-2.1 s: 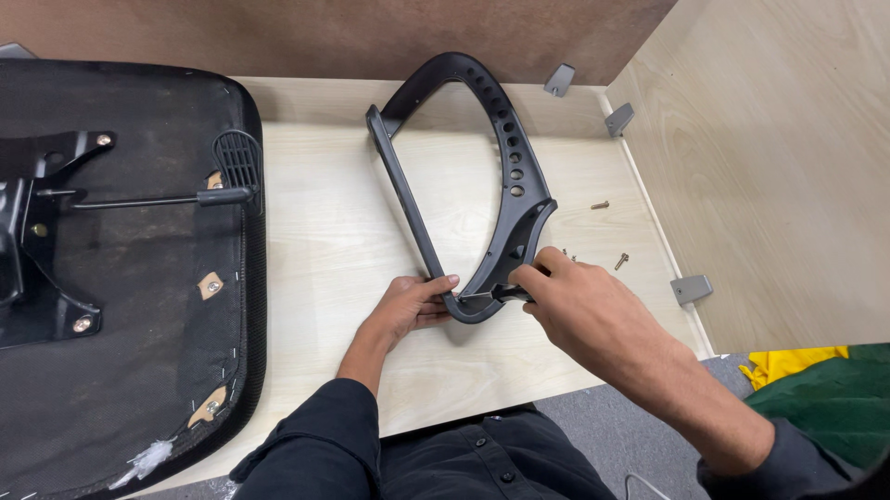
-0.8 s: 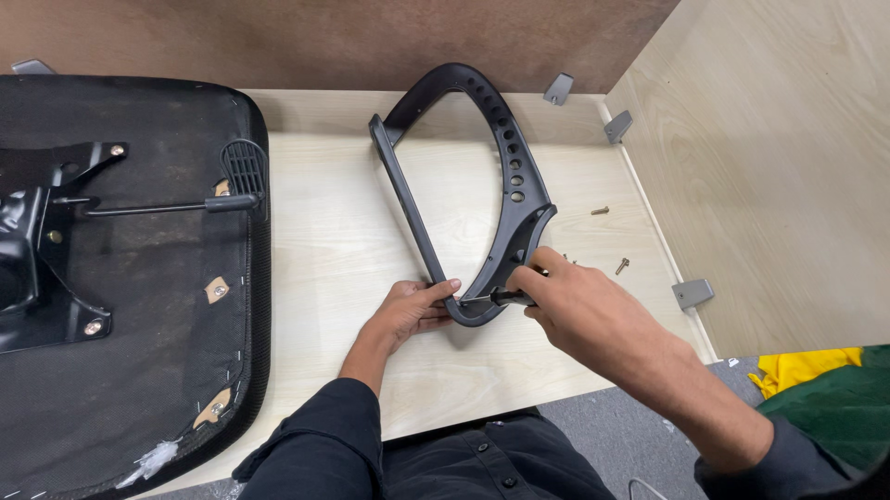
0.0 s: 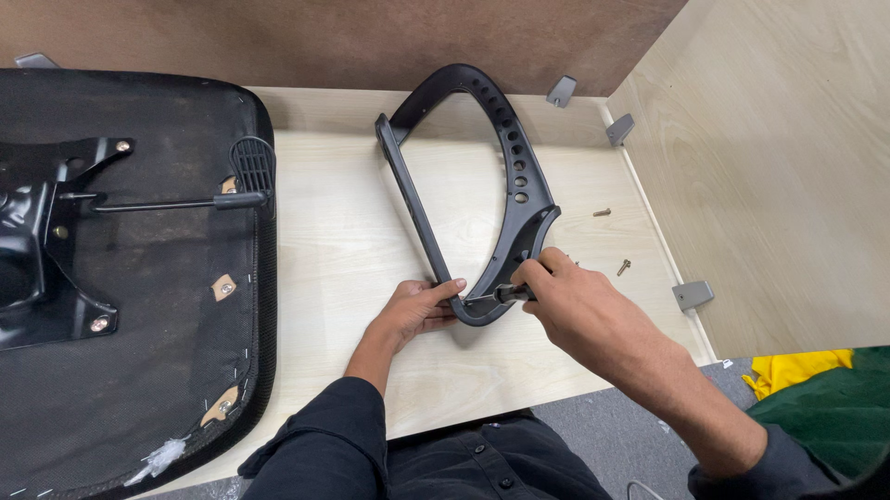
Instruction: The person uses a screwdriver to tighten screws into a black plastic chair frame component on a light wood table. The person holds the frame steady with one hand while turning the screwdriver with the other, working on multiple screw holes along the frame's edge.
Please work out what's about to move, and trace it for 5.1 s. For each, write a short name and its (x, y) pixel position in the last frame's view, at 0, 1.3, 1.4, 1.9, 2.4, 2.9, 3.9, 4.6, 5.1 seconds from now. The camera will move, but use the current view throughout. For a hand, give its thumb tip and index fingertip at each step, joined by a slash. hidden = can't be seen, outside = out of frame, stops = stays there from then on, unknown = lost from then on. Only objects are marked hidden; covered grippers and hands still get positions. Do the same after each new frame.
left hand: (465, 282)/(455, 295) (461, 282)/(456, 293) (461, 283)/(455, 295) (462, 283)/(455, 295) (463, 284)/(454, 294) (463, 285)/(457, 296) (470, 319)/(452, 295) stops
right hand: (522, 307)/(523, 285) (534, 319)/(532, 290) (526, 313)/(535, 291) (533, 311)/(522, 285) (522, 323)/(517, 277) (516, 314)/(529, 296) (515, 327)/(514, 296) (523, 312)/(515, 285) (523, 329)/(523, 295)

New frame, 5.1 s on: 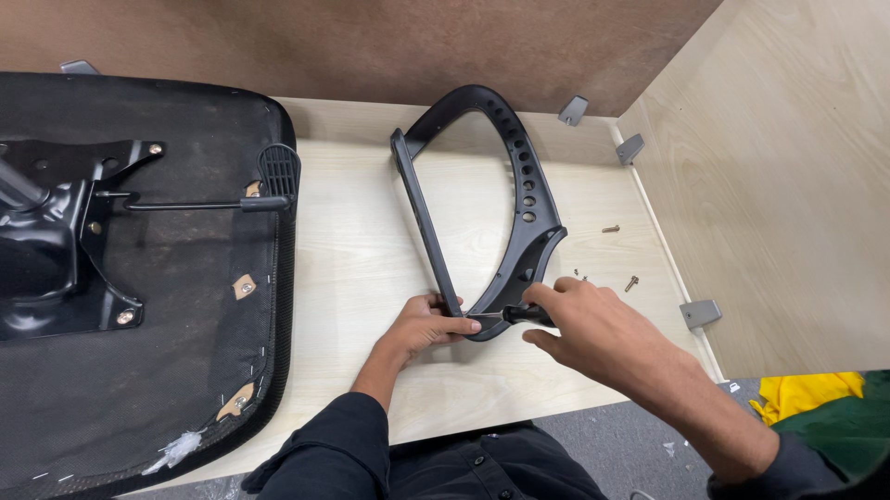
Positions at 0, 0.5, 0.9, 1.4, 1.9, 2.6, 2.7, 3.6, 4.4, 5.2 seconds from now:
black-handled screwdriver: (513, 314) (506, 316) (518, 324) (515, 328) (522, 333) (492, 309) (490, 312) (495, 314) (497, 308) (504, 307)
right hand: (530, 341)/(532, 307) (535, 331)/(515, 308) (539, 339)/(552, 327) (535, 353)/(542, 319) (540, 364)/(548, 332) (527, 321)/(501, 307) (514, 334)/(516, 316) (518, 325)/(524, 319) (524, 320)/(516, 309) (528, 323)/(522, 300)

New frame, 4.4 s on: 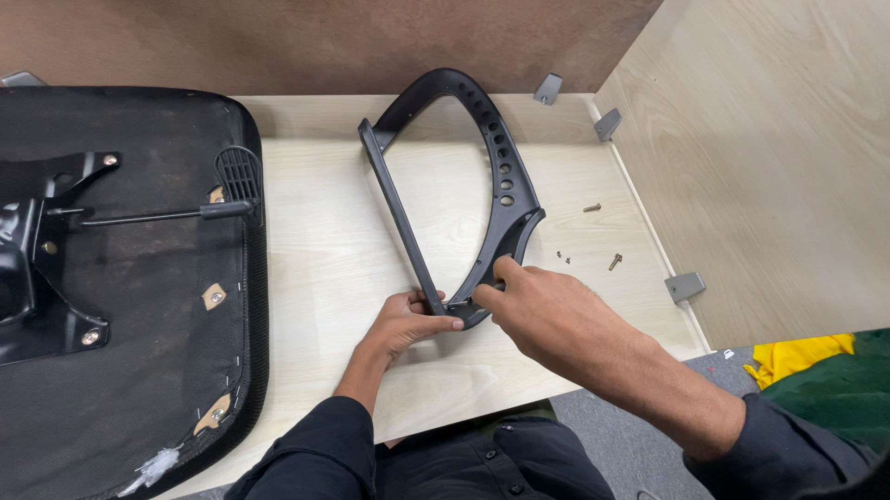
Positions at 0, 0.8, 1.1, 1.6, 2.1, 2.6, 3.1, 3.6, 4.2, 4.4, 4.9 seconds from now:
right hand: (503, 311)/(496, 301) (508, 314)/(501, 291) (499, 312)/(504, 298) (515, 321)/(490, 288) (486, 322)/(500, 305) (505, 303)/(504, 299) (498, 315)/(513, 310) (503, 311)/(495, 299) (507, 323)/(489, 288) (512, 318)/(495, 295) (495, 309)/(508, 301)

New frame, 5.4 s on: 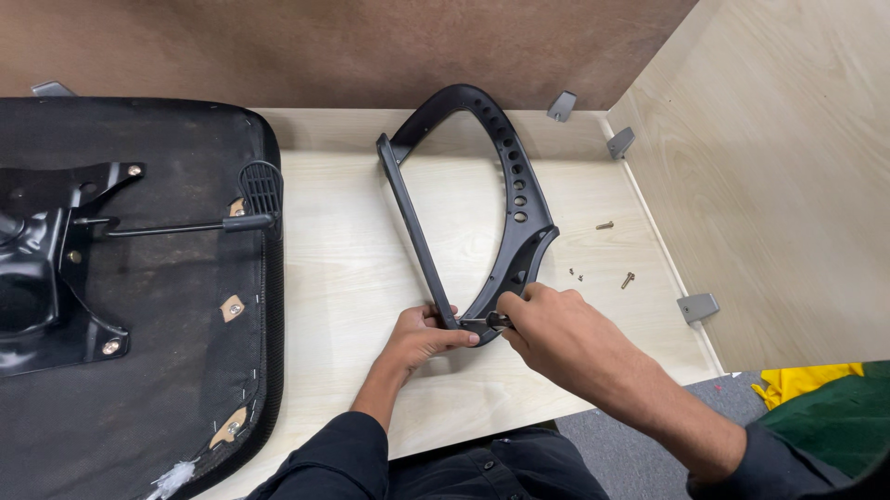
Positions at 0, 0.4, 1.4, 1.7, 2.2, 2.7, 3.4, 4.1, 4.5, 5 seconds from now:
black-handled screwdriver: (498, 319) (508, 316) (502, 314) (502, 325) (500, 322) (500, 323) (499, 326) (514, 315) (551, 317) (629, 313)
left hand: (475, 339)/(455, 313) (476, 338)/(455, 314) (476, 340)/(456, 315) (476, 343)/(456, 315) (475, 342)/(457, 315) (475, 342)/(455, 317) (477, 341)/(458, 315) (473, 335)/(452, 310) (470, 341)/(448, 325) (466, 340)/(439, 331)
right hand: (502, 329)/(515, 318) (528, 335)/(528, 304) (539, 325)/(520, 301) (514, 345)/(523, 327) (532, 336)/(515, 312) (504, 327)/(522, 331) (521, 343)/(515, 323) (527, 329)/(531, 311) (569, 335)/(574, 313) (654, 339)/(662, 321)

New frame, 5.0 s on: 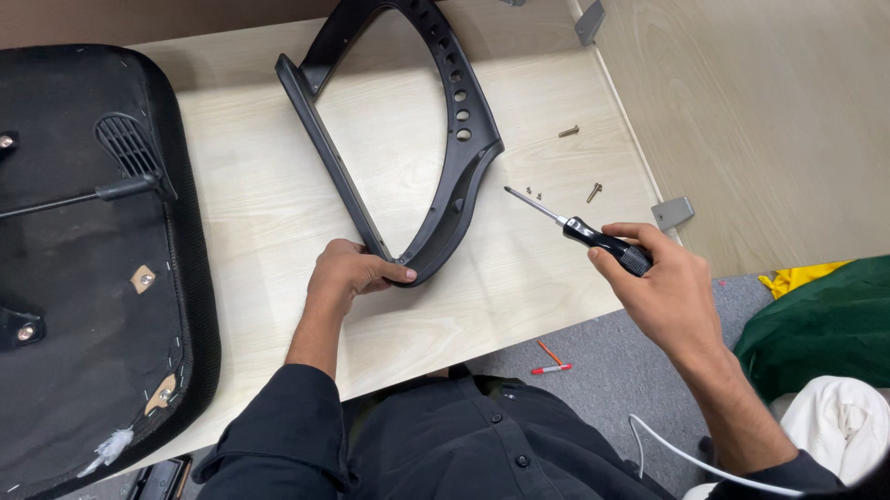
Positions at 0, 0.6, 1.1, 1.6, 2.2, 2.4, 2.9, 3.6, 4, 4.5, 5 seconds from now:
black-handled screwdriver: (576, 229) (584, 232) (582, 236) (559, 228) (570, 229) (577, 228) (583, 233) (545, 209) (516, 219) stops
small metal screw: (540, 196) (540, 196) (537, 201) (512, 189) hidden hidden hidden (472, 164) (447, 175) (452, 202) (450, 196)
left hand: (410, 276)/(385, 270) (398, 250)/(376, 257) (443, 222)/(424, 203) (488, 187)/(484, 194) (522, 186)/(523, 191) (520, 175)/(526, 177) (511, 175)/(514, 176) (466, 150)/(467, 155) (433, 175)/(445, 182) (444, 195)/(448, 202) (430, 176)/(436, 182)
right hand: (600, 255)/(613, 234) (602, 255)/(612, 235) (597, 259)/(609, 239) (578, 256)/(591, 234) (585, 258)/(600, 236) (596, 256)/(608, 238) (599, 256)/(612, 241) (577, 237)/(585, 210) (554, 245)/(559, 220) (564, 247)/(558, 219) (557, 240)/(560, 213)

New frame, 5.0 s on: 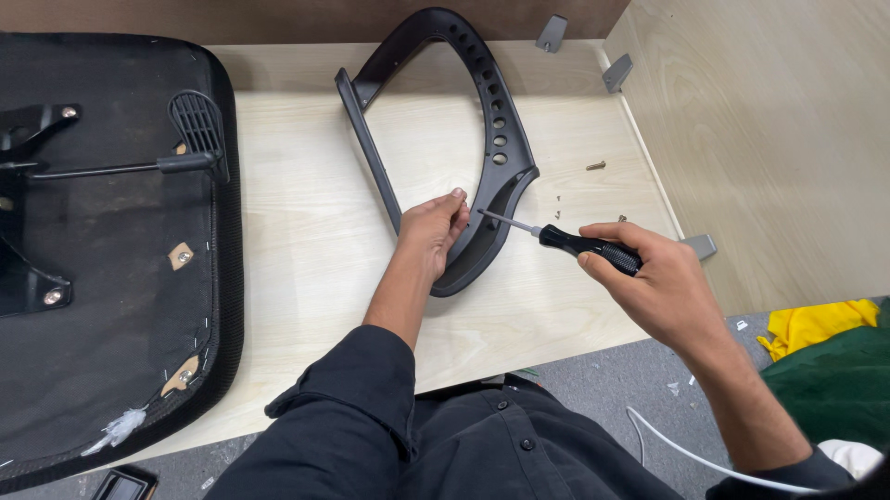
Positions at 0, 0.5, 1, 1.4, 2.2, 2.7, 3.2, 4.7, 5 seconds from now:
black-handled screwdriver: (552, 237) (549, 234) (550, 234) (545, 231) (547, 216) (531, 220) (517, 213) (503, 191) (505, 192)
left hand: (462, 191)/(466, 197) (463, 193)/(471, 201) (469, 194)/(479, 203) (469, 192)/(481, 201) (465, 237)/(462, 223) (468, 229)/(466, 226) (464, 226)/(466, 224) (467, 241)/(460, 242) (467, 243)/(461, 247)
right hand: (589, 257)/(592, 233) (585, 256)/(587, 235) (593, 243)/(583, 237) (580, 245)/(582, 236) (581, 231)/(592, 207) (558, 228)/(567, 207) (542, 220)/(549, 200) (512, 193)/(538, 180) (513, 196)/(513, 162)

